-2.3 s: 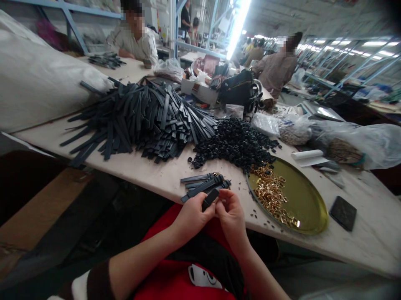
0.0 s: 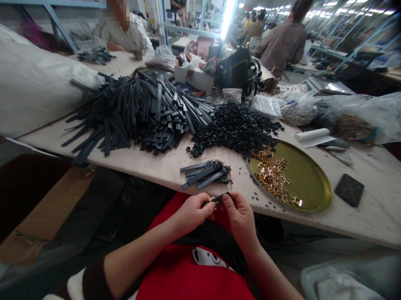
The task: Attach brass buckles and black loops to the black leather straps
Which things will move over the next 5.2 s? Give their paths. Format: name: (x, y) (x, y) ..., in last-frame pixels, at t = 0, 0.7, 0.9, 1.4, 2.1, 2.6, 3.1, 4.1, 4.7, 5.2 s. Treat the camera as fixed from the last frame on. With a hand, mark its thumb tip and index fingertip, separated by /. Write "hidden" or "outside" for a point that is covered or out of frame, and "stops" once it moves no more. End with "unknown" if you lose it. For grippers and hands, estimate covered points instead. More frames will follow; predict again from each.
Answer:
black leather strap: (217, 199) (219, 196) (219, 198) (219, 199) (214, 183) (215, 164) (213, 168) (204, 180) (210, 180) (213, 204)
brass buckle: (214, 202) (214, 199) (213, 199) (214, 204) (211, 181) hidden hidden hidden (222, 173) (229, 205)
black loop: hidden hidden hidden hidden hidden (237, 141) (219, 165) (212, 181) (215, 180) (216, 205)
left hand: (217, 204)/(213, 212) (216, 202)/(212, 209) (218, 202)/(213, 209) (216, 206)/(212, 212) (217, 185)/(216, 181) (215, 164)/(213, 170) (213, 169)/(212, 176) (209, 180)/(205, 178) (215, 183)/(214, 182) (217, 208)/(218, 202)
right hand: (223, 197)/(221, 200) (219, 197)/(221, 199) (218, 199)/(221, 199) (218, 201)/(221, 201) (225, 176)/(217, 179) (236, 144)/(234, 146) (221, 158)/(215, 167) (216, 176)/(210, 180) (218, 173)/(220, 177) (219, 205)/(216, 204)

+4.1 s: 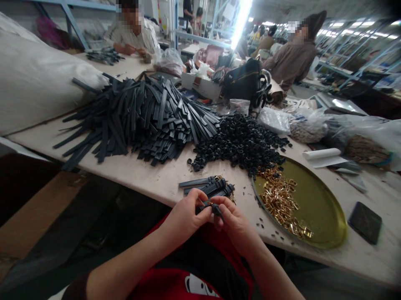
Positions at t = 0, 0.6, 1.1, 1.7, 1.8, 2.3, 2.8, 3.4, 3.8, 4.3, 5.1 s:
black leather strap: (206, 205) (213, 206) (214, 237) (213, 253) (214, 257) (217, 232) (214, 205) (193, 234) (187, 240) (208, 195) (191, 186)
brass buckle: hidden (226, 198) (233, 239) (234, 257) (233, 259) (237, 240) (236, 225) (235, 209) (236, 224) (225, 201) hidden
black loop: (215, 208) (219, 205) (218, 239) (216, 256) (217, 252) (219, 233) (215, 204) (219, 216) (217, 228) hidden hidden
left hand: (211, 207)/(207, 202) (218, 211)/(217, 208) (220, 245)/(220, 235) (217, 264)/(209, 276) (218, 268)/(212, 281) (219, 237)/(214, 251) (213, 213)/(213, 226) (215, 210)/(214, 227) (220, 227)/(212, 237) (210, 203)/(206, 208) (195, 133)/(195, 134)
right hand: (220, 204)/(213, 205) (222, 198)/(224, 202) (221, 239)/(218, 237) (221, 255)/(213, 249) (222, 258)/(212, 252) (224, 232)/(215, 218) (218, 211)/(211, 197) (224, 206)/(213, 198) (224, 220)/(212, 208) (215, 194)/(208, 190) (202, 181)/(201, 173)

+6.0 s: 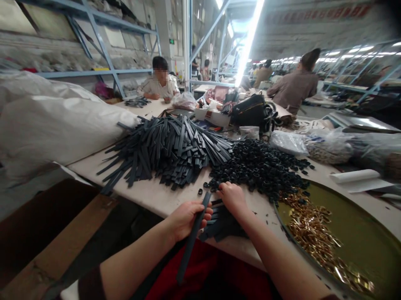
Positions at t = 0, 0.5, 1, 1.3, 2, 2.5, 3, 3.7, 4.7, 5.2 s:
black leather strap: (194, 235) (210, 196) (231, 225) (246, 230) (247, 217) (246, 218) (238, 239) (238, 251) (245, 252) (244, 260)
black loop: (219, 187) (219, 191) (236, 224) (247, 229) (248, 217) hidden hidden hidden hidden hidden
brass buckle: hidden hidden hidden hidden (298, 195) (263, 220) (254, 245) (248, 246) (239, 254) (236, 263)
left hand: (206, 208)/(211, 205) (211, 198)/(214, 205) (234, 232)/(236, 225) (246, 237)/(244, 235) (246, 221)/(240, 231) (250, 223)/(247, 231) (252, 246)/(249, 250) (237, 259)/(240, 268) (247, 263)/(240, 267) (240, 268)/(232, 273)
right hand: (220, 191)/(221, 191) (220, 190)/(221, 191) (238, 225)/(236, 219) (257, 236)/(256, 214) (297, 201)/(295, 204) (264, 227)/(262, 216) (251, 254)/(250, 237) (251, 248)/(247, 237) (250, 249)/(245, 253) (241, 278)/(238, 261)

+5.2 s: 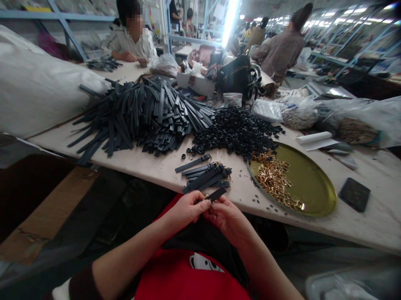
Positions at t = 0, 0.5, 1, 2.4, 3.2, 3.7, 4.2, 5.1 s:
black leather strap: (214, 196) (210, 199) (214, 172) (211, 172) (215, 169) (214, 188) (207, 186) (212, 201)
brass buckle: (208, 199) (207, 197) hidden hidden hidden hidden (223, 189) (227, 198)
black loop: hidden hidden hidden (235, 154) (229, 163) (221, 183) (214, 187) (214, 200)
left hand: (211, 202)/(205, 207) (211, 201)/(205, 208) (215, 173)/(215, 178) (211, 171)/(209, 177) (215, 169)/(214, 176) (214, 191)/(218, 188) (211, 186)/(207, 181) (214, 206)/(221, 196)
right hand: (210, 206)/(210, 197) (212, 199)/(213, 200) (235, 153)/(232, 156) (237, 156)/(235, 158) (230, 161)/(228, 159) (221, 186)/(220, 180) (218, 182)/(213, 184) (217, 198)/(216, 200)

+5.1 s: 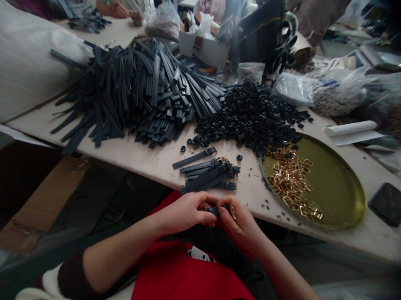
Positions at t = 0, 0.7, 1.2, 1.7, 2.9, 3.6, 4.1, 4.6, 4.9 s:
black leather strap: (213, 212) (208, 223) (210, 221) (219, 187) (206, 182) (209, 177) stops
brass buckle: (232, 212) (225, 237) (224, 239) hidden (227, 167) hidden hidden hidden hidden
black loop: (216, 212) (209, 236) (209, 235) (222, 191) hidden hidden hidden hidden hidden
black loop: (239, 157) (239, 157) (239, 157) (239, 157) (239, 157) (239, 157) (236, 156) (239, 180) (238, 186)
black leather strap: hidden hidden hidden hidden (172, 127) (186, 220) (194, 200) (197, 159) (191, 170)
left hand: (216, 222)/(225, 206) (209, 239)/(206, 236) (211, 245)/(205, 253) (221, 195)/(216, 200) (178, 111)/(176, 113) (200, 193)/(198, 191) (206, 177)/(205, 178) (188, 152)/(183, 150) (184, 167)/(179, 159)
right hand: (219, 210)/(218, 210) (213, 233)/(212, 233) (214, 236)/(209, 229) (230, 190)/(224, 185) (225, 165)/(221, 161) (196, 196)/(199, 205) (237, 155)/(238, 159) (237, 178)/(236, 169) (240, 192)/(238, 185)

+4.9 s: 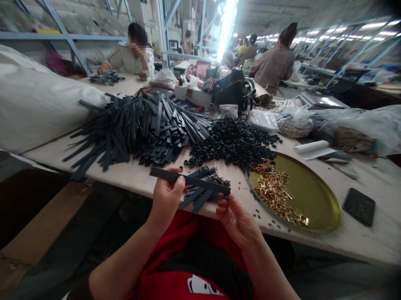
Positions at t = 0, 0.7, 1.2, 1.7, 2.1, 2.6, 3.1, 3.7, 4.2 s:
black loop: (227, 192) (230, 209) (218, 196) hidden hidden hidden hidden hidden hidden
black leather strap: (190, 180) (186, 224) (216, 197) (215, 195) (221, 199) (216, 209) (212, 202) (214, 186) (207, 197)
brass buckle: hidden hidden hidden (261, 171) (231, 209) (224, 219) (218, 211) (224, 192) (218, 202)
pile of brass buckles: (275, 192) (275, 192) (275, 192) (275, 192) (275, 192) (273, 187) (265, 177) (264, 179) (268, 181)
left hand: (184, 177)/(180, 172) (214, 219)/(220, 209) (216, 196)/(216, 194) (217, 198)/(216, 200) (231, 205)/(227, 204) (227, 213)/(223, 218) (222, 206)/(217, 212) (224, 189)/(219, 196) (218, 201)/(215, 207)
right hand: (228, 195)/(227, 192) (232, 207)/(228, 204) (240, 184)/(239, 182) (263, 174)/(262, 176) (234, 209)/(229, 212) (289, 210)/(297, 198) (266, 175)/(269, 168) (268, 168)/(268, 165) (217, 207)/(215, 201)

